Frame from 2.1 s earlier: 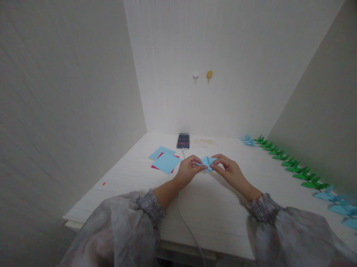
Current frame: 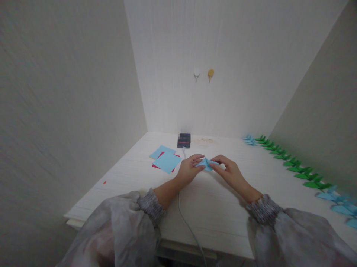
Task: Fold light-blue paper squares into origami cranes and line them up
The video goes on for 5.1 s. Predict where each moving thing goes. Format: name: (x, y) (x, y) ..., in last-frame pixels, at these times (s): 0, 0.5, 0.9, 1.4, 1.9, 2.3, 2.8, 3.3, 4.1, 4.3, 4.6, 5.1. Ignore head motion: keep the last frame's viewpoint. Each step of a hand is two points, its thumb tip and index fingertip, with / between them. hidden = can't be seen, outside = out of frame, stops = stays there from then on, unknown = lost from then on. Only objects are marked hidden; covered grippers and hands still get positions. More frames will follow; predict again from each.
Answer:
light-blue folded origami paper: (206, 164) (206, 169) (206, 171) stops
left hand: (206, 168)/(204, 157) (206, 172)/(206, 162) (208, 174)/(207, 166) (208, 175)/(207, 168) (208, 174)/(206, 170) stops
right hand: (212, 165)/(211, 163) (207, 169)/(206, 170) (208, 170)/(205, 169) (207, 170)/(204, 170) (207, 168)/(205, 166) (207, 172)/(202, 169) (207, 168)/(204, 172) (208, 166)/(204, 167) (212, 162)/(209, 166) (208, 166)/(206, 166) (209, 165)/(206, 168) (211, 162)/(208, 166)

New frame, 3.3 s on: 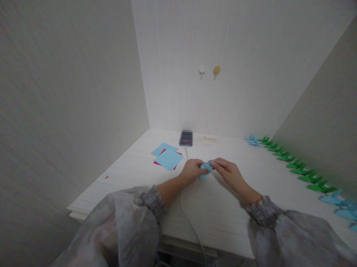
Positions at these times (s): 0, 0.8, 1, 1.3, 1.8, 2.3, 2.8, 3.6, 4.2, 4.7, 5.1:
right hand: (212, 164)/(207, 166) (216, 161)/(213, 165) (212, 164)/(210, 164) (213, 164)/(209, 167) (215, 161)/(212, 165) (212, 165)/(211, 168) (214, 164)/(212, 167) (212, 166)/(212, 169) (213, 166)/(211, 167) (212, 165)/(212, 168) (217, 163)/(215, 167)

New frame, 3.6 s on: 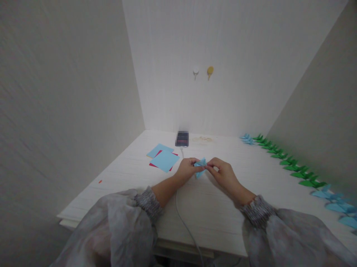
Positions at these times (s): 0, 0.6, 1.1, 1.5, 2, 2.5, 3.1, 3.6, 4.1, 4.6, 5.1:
light-blue folded origami paper: (200, 166) (201, 165) (202, 166) (205, 168) (203, 170) (204, 171) (211, 168) (208, 168) (207, 171) (206, 173) (207, 174)
left hand: (206, 168)/(204, 166) (206, 168)/(203, 164) (207, 169)/(205, 166) (208, 171)/(207, 169) (208, 172)/(207, 170) (209, 173)/(208, 171) (205, 162)/(209, 167) (207, 165)/(208, 168) (209, 168)/(208, 170) (209, 169)/(208, 172) (210, 173)/(209, 175)

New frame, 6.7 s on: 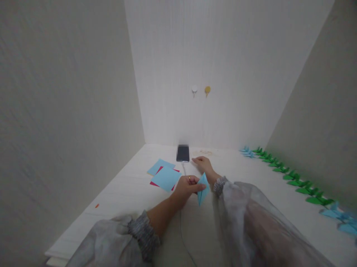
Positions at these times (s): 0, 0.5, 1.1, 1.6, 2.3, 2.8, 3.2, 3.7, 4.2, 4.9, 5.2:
light-blue folded origami paper: (203, 188) (189, 181) (189, 180) (205, 192) (207, 193) (205, 192) (206, 193) (204, 189) (201, 177) stops
left hand: (206, 187)/(203, 187) (191, 180)/(189, 180) (192, 177)/(190, 180) (208, 188)/(204, 190) (212, 191)/(206, 191) (208, 190)/(204, 190) (210, 191)/(205, 192) (207, 186)/(204, 187) (204, 180)/(201, 180) (202, 177)/(199, 178) (201, 176)/(198, 178)

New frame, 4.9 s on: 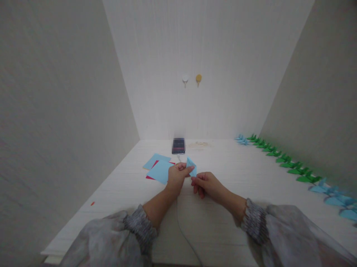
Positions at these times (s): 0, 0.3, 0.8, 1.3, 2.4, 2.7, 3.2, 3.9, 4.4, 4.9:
light-blue folded origami paper: (192, 168) (191, 168) (185, 165) (197, 177) (198, 180) (198, 180) (202, 178) (197, 177) (195, 180) (195, 179)
left hand: (194, 167)/(192, 168) (193, 166)/(191, 168) (188, 164)/(180, 161) (201, 178)/(191, 169) (204, 186)/(201, 176) (204, 188)/(198, 173) (204, 188)/(197, 172) (200, 177)/(198, 174) (200, 180)/(200, 177) (198, 180)/(198, 177)
right hand: (191, 177)/(193, 186) (191, 178)/(194, 185) (190, 185)/(194, 191) (198, 171)/(198, 175) (201, 169)/(198, 167) (201, 170)/(199, 170) (206, 166)/(205, 164) (206, 164)/(203, 162) (198, 173)/(195, 172) (199, 172)/(197, 168)

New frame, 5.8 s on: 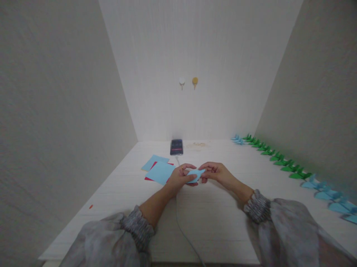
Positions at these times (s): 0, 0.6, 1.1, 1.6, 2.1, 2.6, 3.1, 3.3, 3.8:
right hand: (203, 176)/(200, 170) (205, 174)/(202, 170) (206, 174)/(203, 171) (206, 173)/(203, 172) (205, 172)/(202, 172) (204, 172)/(200, 168) (199, 181)/(197, 179) (199, 180)/(198, 180) (200, 173)/(200, 176)

